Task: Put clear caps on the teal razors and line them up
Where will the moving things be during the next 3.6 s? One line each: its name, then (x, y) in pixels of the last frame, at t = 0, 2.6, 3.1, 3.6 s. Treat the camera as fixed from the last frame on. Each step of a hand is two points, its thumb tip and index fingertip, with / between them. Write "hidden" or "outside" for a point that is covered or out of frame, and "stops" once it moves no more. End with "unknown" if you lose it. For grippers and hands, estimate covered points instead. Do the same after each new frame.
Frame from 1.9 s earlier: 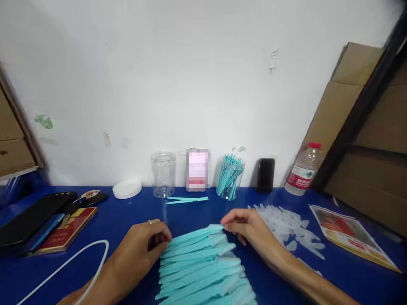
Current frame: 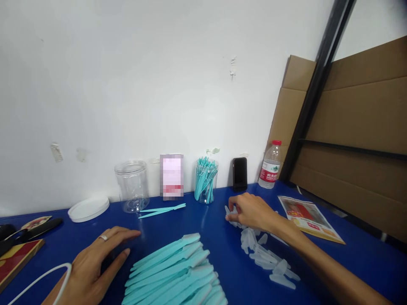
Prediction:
teal razor: (159, 212) (166, 247) (168, 249) (173, 251)
clear razor cap: hidden (199, 228) (188, 240) (195, 241)
left hand: (130, 250)/(137, 236) (134, 262)/(140, 265) unknown
right hand: (229, 217)/(233, 213) (201, 228)/(200, 225) (192, 242)/(193, 238) (196, 245)/(191, 242)

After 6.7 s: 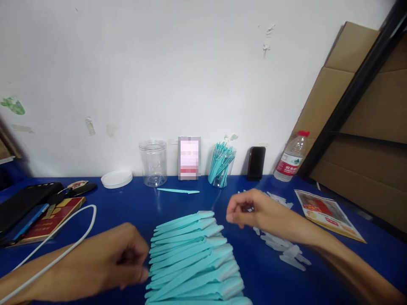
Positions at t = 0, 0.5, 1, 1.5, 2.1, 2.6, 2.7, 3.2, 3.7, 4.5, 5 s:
teal razor: (179, 191) (179, 191) (175, 193) (156, 207) (183, 217) (184, 218) (185, 218) (187, 230) (198, 250) (197, 284) hidden
clear razor cap: hidden hidden hidden hidden (218, 203) (215, 206) (214, 210) (208, 225) (227, 240) (231, 280) hidden
left hand: (153, 254)/(136, 268) (153, 207)/(166, 188) (149, 212)/(167, 192) (147, 206)/(147, 215) (163, 224)/(158, 243) (165, 224)/(159, 240) (165, 226)/(159, 243) (164, 240)/(157, 260) (151, 211)/(158, 203) (158, 221)/(163, 209) (162, 228)/(169, 211)
right hand: (228, 219)/(233, 224) (241, 204)/(244, 205) (237, 206)/(241, 211) (240, 207)/(241, 210) (225, 202)/(226, 206) (221, 205)/(223, 211) (219, 206)/(221, 214) (212, 229)/(216, 230) (231, 243)/(238, 246) (243, 290)/(246, 282) (233, 197)/(237, 203)

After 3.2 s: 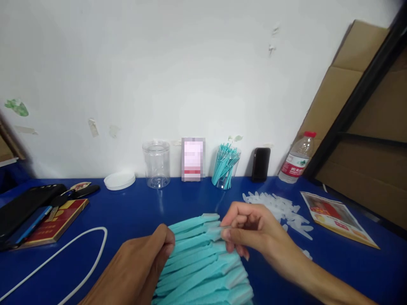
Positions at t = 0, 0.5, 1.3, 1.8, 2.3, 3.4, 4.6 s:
teal razor: (194, 236) (204, 257) (205, 293) hidden hidden hidden hidden
clear razor cap: (216, 230) (235, 247) (241, 290) hidden hidden hidden hidden
left hand: (169, 246)/(163, 267) (155, 216)/(163, 207) (163, 225)/(168, 213) (167, 233)/(174, 215) (170, 230)/(175, 213) (159, 185)/(138, 161) (147, 229)/(160, 236)
right hand: (220, 235)/(224, 236) (240, 250)/(247, 253) (254, 301)/(257, 293) (240, 201)/(243, 206) (248, 188)/(247, 192) (253, 185)/(248, 187) (252, 174)/(256, 182)

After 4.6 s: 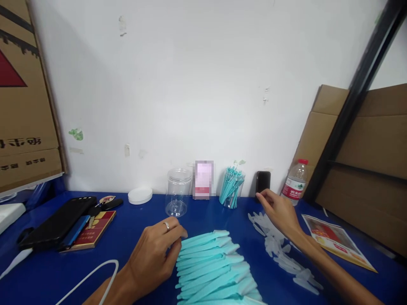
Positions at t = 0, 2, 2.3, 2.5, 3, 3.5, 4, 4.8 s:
bunch of capped teal razors: (213, 270) (221, 281) (217, 286) (218, 287) (214, 264) (218, 245) (217, 234) (216, 241)
left hand: (177, 236)/(187, 242) (229, 251)/(213, 220) (242, 241)/(218, 234) (237, 243)/(215, 230) outside/(220, 229) (207, 278)/(216, 220) (209, 245)/(216, 219) (207, 253)/(215, 229)

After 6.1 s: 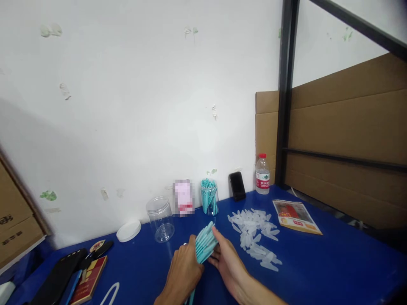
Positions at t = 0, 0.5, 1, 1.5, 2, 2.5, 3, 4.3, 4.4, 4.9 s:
bunch of capped teal razors: (200, 252) (201, 252) (206, 245) (192, 226) (150, 174) (147, 173) (156, 187) (159, 224) (159, 224) (158, 216)
left hand: (193, 267)/(198, 246) (193, 269)/(198, 240) (201, 264)/(203, 240) (199, 235)/(187, 212) (158, 177)/(150, 164) (155, 173)/(148, 162) (161, 191)/(155, 178) (163, 206)/(156, 190) (162, 208)/(152, 191) (164, 208)/(137, 196)
right hand: (216, 230)/(209, 238) (208, 232)/(203, 234) (212, 228)/(210, 226) (187, 208)/(198, 196) (139, 158)/(145, 157) (136, 159)/(141, 157) (148, 172)/(151, 172) (157, 182)/(154, 191) (160, 183)/(155, 193) (182, 200)/(177, 197)

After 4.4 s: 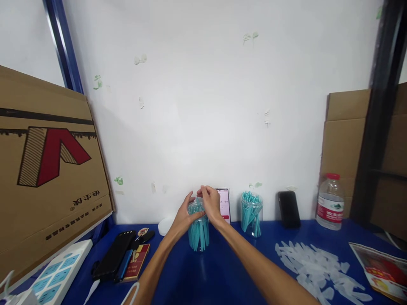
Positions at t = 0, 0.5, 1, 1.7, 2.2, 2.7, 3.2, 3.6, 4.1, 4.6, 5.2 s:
bunch of capped teal razors: (198, 226) (197, 218) (201, 214) stops
clear plastic jar: (198, 226) (197, 218) (200, 213) stops
clear plastic jar: (252, 216) (252, 216) (253, 211) (233, 262) (235, 262) (233, 253) (224, 265) (218, 262) (198, 266) (152, 273) (197, 251)
bunch of uncapped teal razors: (251, 213) (251, 213) (253, 208) (238, 262) (245, 263) (248, 259) (246, 269) (247, 270) (255, 290) (251, 292) (251, 292)
left hand: (203, 211)/(193, 191) (203, 211)/(180, 193) (261, 222)/(242, 201) (234, 295)/(234, 239) (257, 294)/(251, 236) (255, 289)/(252, 235) (244, 296)/(246, 238) (232, 296)/(242, 238) (195, 286)/(218, 239) (146, 295)/(177, 250) (207, 254)/(189, 225)
right hand: (203, 185)/(197, 194) (227, 209)/(221, 204) (269, 203)/(261, 201) (271, 224)/(256, 226) (275, 233)/(254, 233) (273, 233)/(255, 234) (272, 233)/(254, 235) (273, 234)/(254, 239) (271, 236)/(264, 256) (270, 235)/(260, 242) (253, 263)/(244, 229)

